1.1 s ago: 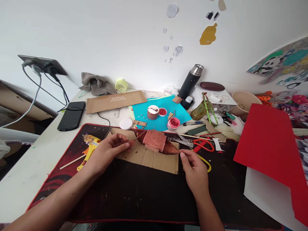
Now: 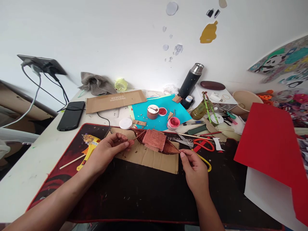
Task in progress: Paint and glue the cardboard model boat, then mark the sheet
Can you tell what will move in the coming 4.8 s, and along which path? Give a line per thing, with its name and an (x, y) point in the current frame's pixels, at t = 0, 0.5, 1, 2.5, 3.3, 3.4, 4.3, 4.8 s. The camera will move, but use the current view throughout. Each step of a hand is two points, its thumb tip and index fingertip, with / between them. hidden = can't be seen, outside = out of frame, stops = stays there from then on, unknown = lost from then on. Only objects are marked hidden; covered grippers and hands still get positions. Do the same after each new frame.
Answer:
thin brown painted stick: (175, 147) (175, 147) (175, 147) (175, 147) (178, 142) (176, 140) hidden hidden
right hand: (181, 152)/(178, 153) (181, 152)/(178, 153) (180, 152)/(178, 153) (181, 152)/(178, 152) (183, 143)/(178, 144) (180, 140)/(176, 141) (147, 133)/(146, 130) (146, 134)/(145, 130)

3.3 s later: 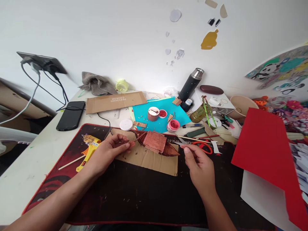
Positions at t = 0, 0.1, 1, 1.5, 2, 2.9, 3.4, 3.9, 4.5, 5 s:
right hand: (183, 146)/(178, 146) (181, 143)/(176, 143) (148, 135)/(146, 132) (147, 136)/(146, 132) (147, 136)/(145, 132) stops

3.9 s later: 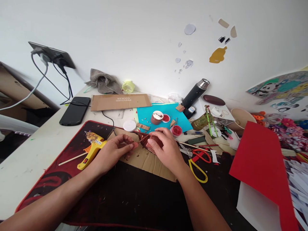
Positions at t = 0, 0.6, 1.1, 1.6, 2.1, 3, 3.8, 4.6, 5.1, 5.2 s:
left hand: (138, 143)/(132, 144) (138, 142)/(132, 143) (137, 142)/(131, 143) (137, 142)/(131, 142) (137, 143)/(131, 143) (136, 149)/(134, 140) (135, 147)/(134, 139) stops

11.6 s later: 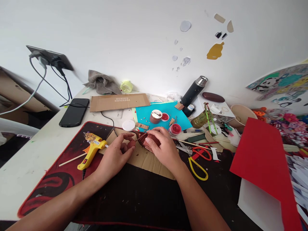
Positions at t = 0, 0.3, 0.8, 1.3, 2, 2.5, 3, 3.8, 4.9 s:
thin brown painted stick: (140, 139) (140, 139) (140, 139) (140, 138) (139, 138) (134, 135) (130, 132) (128, 132) (131, 132)
green paintbrush: (212, 121) (212, 121) (212, 121) (212, 121) (212, 121) (212, 121) (214, 121) (228, 118) (165, 142)
right hand: (148, 137)/(145, 133) (148, 137)/(145, 133) (147, 138)/(145, 131) (148, 138)/(145, 132) (153, 134)/(150, 129) (208, 129)/(202, 131) (223, 128)/(221, 128) (233, 127)/(229, 127) (197, 139)/(180, 142)

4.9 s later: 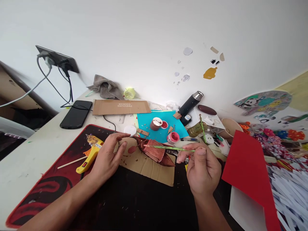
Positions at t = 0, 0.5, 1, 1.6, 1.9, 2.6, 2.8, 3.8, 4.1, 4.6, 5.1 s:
green paintbrush: (171, 148) (171, 149) (169, 145) (167, 145) (167, 144) (170, 144) (168, 144) (177, 141) (217, 130) (209, 131) (206, 131)
left hand: (125, 141)/(129, 137) (131, 141)/(137, 136) (133, 141)/(139, 137) (134, 141)/(140, 138) (135, 141)/(139, 138) (135, 141)/(140, 138) (134, 141)/(140, 138) (134, 143)/(139, 139) (133, 143)/(138, 139) (132, 143)/(137, 138) (132, 141)/(136, 138)
right hand: (200, 146)/(184, 149) (194, 145)/(182, 150) (191, 144)/(179, 148) (188, 142)/(177, 147) (188, 142)/(177, 147) (190, 142)/(179, 147) (187, 142)/(177, 147) (204, 146)/(191, 147) (230, 140)/(220, 134) (214, 140)/(208, 135) (208, 142)/(204, 135)

